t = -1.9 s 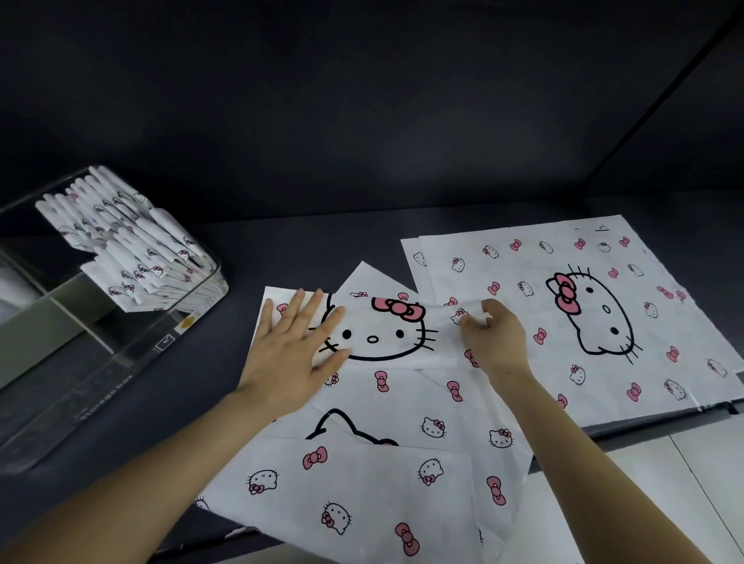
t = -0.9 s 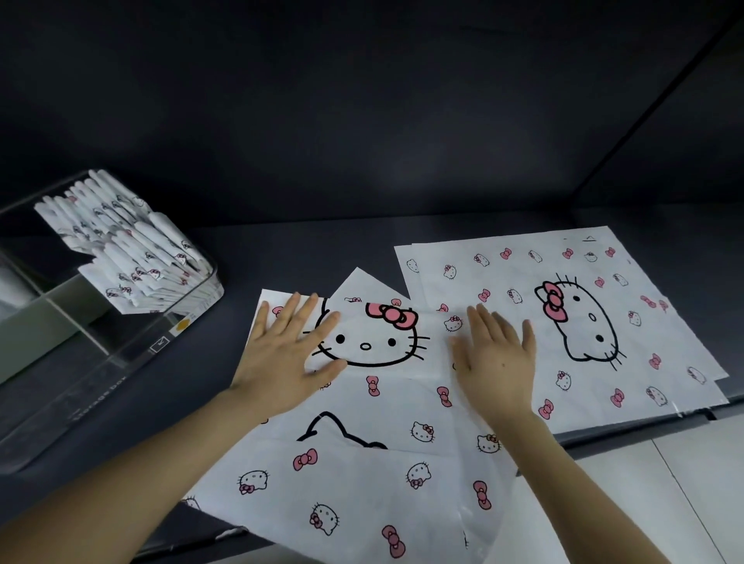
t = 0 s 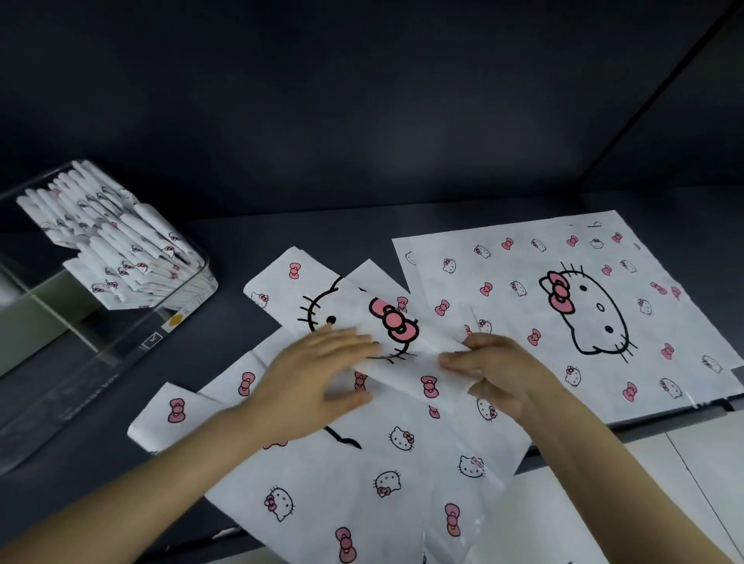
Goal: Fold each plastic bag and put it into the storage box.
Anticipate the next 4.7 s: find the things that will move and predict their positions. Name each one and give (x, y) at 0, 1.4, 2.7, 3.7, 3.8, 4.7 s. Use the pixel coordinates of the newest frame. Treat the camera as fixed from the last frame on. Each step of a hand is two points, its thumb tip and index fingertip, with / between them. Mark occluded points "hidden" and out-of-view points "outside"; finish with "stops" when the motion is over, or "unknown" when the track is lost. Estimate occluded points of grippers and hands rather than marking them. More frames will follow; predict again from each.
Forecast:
white Hello Kitty plastic bag: (366, 329) (340, 314) (341, 313) (333, 275) (336, 276) (341, 283)
left hand: (376, 385)/(379, 343) (311, 338)/(310, 312) (342, 329)/(333, 280) (309, 276)/(297, 282) (311, 275)/(294, 269) (326, 295)/(325, 276)
right hand: (435, 364)/(445, 350) (367, 321)/(402, 333) (373, 355)/(375, 344) (369, 274)/(384, 292) (372, 276)/(383, 292) (348, 275)/(363, 250)

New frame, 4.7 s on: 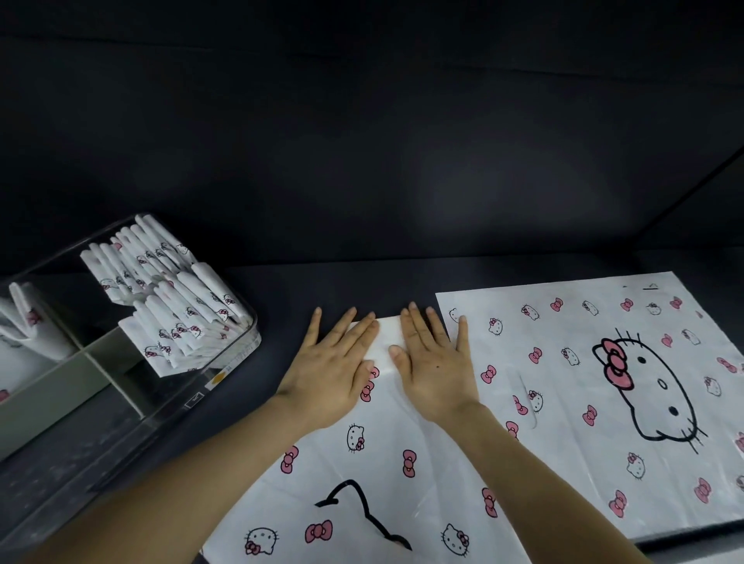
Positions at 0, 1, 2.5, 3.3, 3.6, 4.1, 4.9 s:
white Hello Kitty plastic bag: (385, 343) (296, 350) (6, 325) (22, 346) (11, 347) (39, 325) (39, 325)
white Hello Kitty plastic bag: (384, 494) (384, 494) (384, 494) (384, 494) (384, 494) (384, 494) (390, 518)
left hand: (369, 356)/(366, 330) (283, 315)/(286, 302) outside outside outside (120, 386)/(144, 364) (257, 498)/(274, 427)
right hand: (397, 340)/(407, 307) (313, 318)/(314, 281) outside/(1, 305) outside/(24, 316) outside/(13, 324) (280, 382)/(288, 386) (367, 554)/(398, 557)

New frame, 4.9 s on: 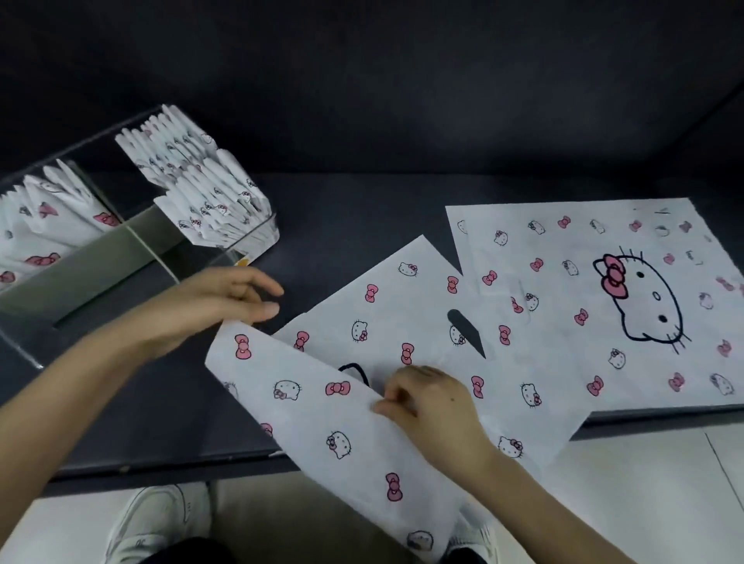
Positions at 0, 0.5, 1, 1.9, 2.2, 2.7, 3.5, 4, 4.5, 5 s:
white Hello Kitty plastic bag: (389, 390) (454, 340) (402, 310) (407, 290) (423, 285) (430, 321) (422, 324) stops
left hand: (277, 322)/(290, 296) (387, 297)/(379, 292) (294, 255)/(287, 274) (302, 243)/(289, 253) (310, 237)/(298, 248) (336, 311)/(330, 259) (319, 326)/(331, 313) (399, 344)/(400, 315) (406, 363)/(399, 317) (406, 361)/(397, 314)
right hand: (368, 403)/(395, 408) (506, 324)/(517, 335) (510, 263)/(501, 273) (530, 340)/(539, 329) (530, 296)/(519, 307) (518, 337)/(543, 363) (534, 343)/(538, 353) (531, 339)/(549, 353) (414, 360)/(424, 325) (461, 390)/(463, 373)

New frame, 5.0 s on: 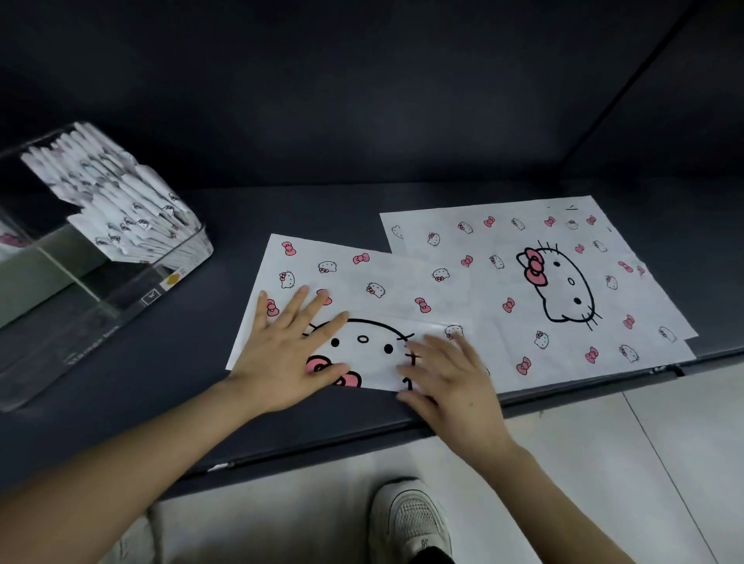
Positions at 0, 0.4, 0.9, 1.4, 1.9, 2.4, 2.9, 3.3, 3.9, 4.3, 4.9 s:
white Hello Kitty plastic bag: (358, 320) (362, 303) (368, 284) (363, 276) (363, 280) (359, 282) (366, 280) (368, 285) (367, 295) (343, 279) (348, 294)
left hand: (348, 360)/(341, 317) (289, 350)/(307, 320) (278, 267)/(274, 291) (273, 251)/(262, 276) (332, 273)/(321, 255) (346, 291)/(329, 262) (346, 288)/(331, 258) (345, 291)/(332, 258) (348, 299)/(359, 256) (351, 318)/(349, 321) (319, 298)/(313, 264)
right hand: (400, 381)/(403, 366) (409, 330)/(410, 342) (444, 294)/(447, 300) (456, 273)/(466, 282) (455, 270)/(460, 281) (370, 274)/(373, 255) (443, 268)/(451, 251) (436, 288)/(446, 272) (430, 325)/(427, 318) (406, 288)/(387, 296) (373, 302)/(385, 324)

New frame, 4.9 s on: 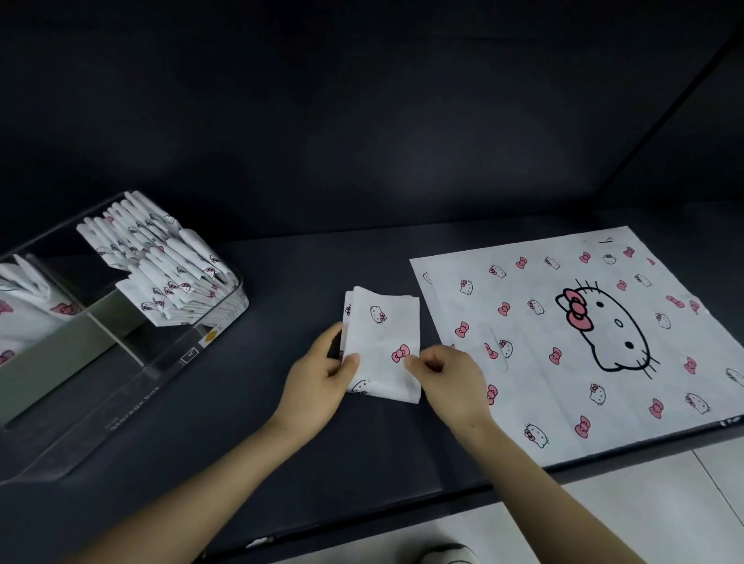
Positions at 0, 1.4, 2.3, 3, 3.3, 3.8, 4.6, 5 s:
white Hello Kitty plastic bag: (382, 345) (376, 350) (381, 364) (377, 356) (380, 357) (382, 357) (373, 359) (379, 357)
left hand: (353, 352)/(346, 315) (358, 389)/(365, 329) (349, 352)/(345, 375) (354, 361)/(333, 386) (365, 361)/(375, 325) (370, 361)/(363, 332) (340, 371)/(350, 335) (341, 371)/(351, 336)
right hand: (409, 353)/(423, 377) (386, 400)/(386, 388) (401, 368)/(401, 361) (402, 333)/(420, 351) (399, 331)/(418, 350) (399, 321)/(416, 349) (397, 347)/(406, 333) (407, 364)/(420, 368)

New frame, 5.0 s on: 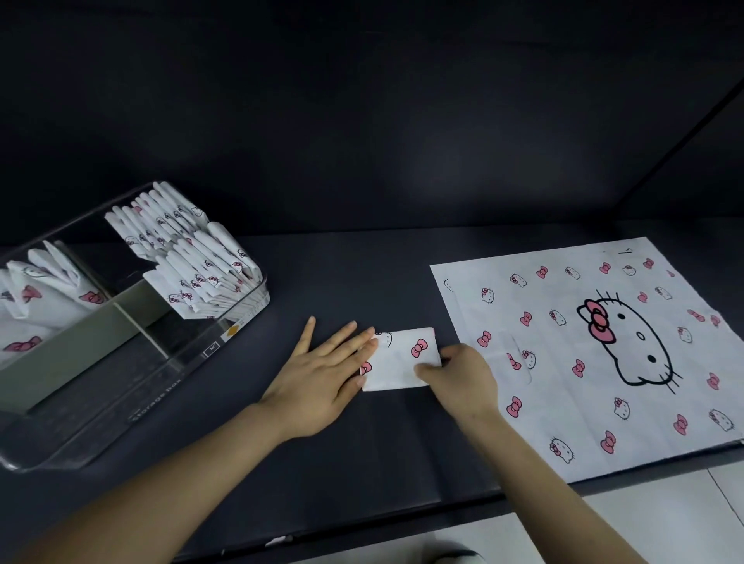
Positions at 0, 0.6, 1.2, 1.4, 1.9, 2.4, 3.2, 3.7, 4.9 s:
white Hello Kitty plastic bag: (398, 359) (340, 366) (124, 304) (114, 269) (41, 242) (48, 288) (64, 275) hidden hidden
white Hello Kitty plastic bag: (614, 343) (614, 343) (614, 343) (614, 343) (614, 343) (614, 343) (614, 343) (578, 336) (457, 348)
white Hello Kitty plastic bag: hidden hidden hidden hidden hidden hidden hidden (446, 341) (618, 333)
left hand: (361, 372)/(371, 337) (310, 329)/(310, 297) (78, 286)/(86, 266) outside/(12, 228) outside/(24, 306) outside/(19, 294) (327, 365)/(338, 350) (371, 356)/(366, 295) (370, 333)/(366, 323)
right hand: (427, 368)/(441, 373) (365, 356)/(369, 329) (87, 325)/(80, 292) (106, 258)/(101, 279) (31, 216)/(8, 222) (11, 284)/(29, 259) (466, 343)/(496, 321) (499, 398)/(506, 420) (560, 374)/(583, 396)

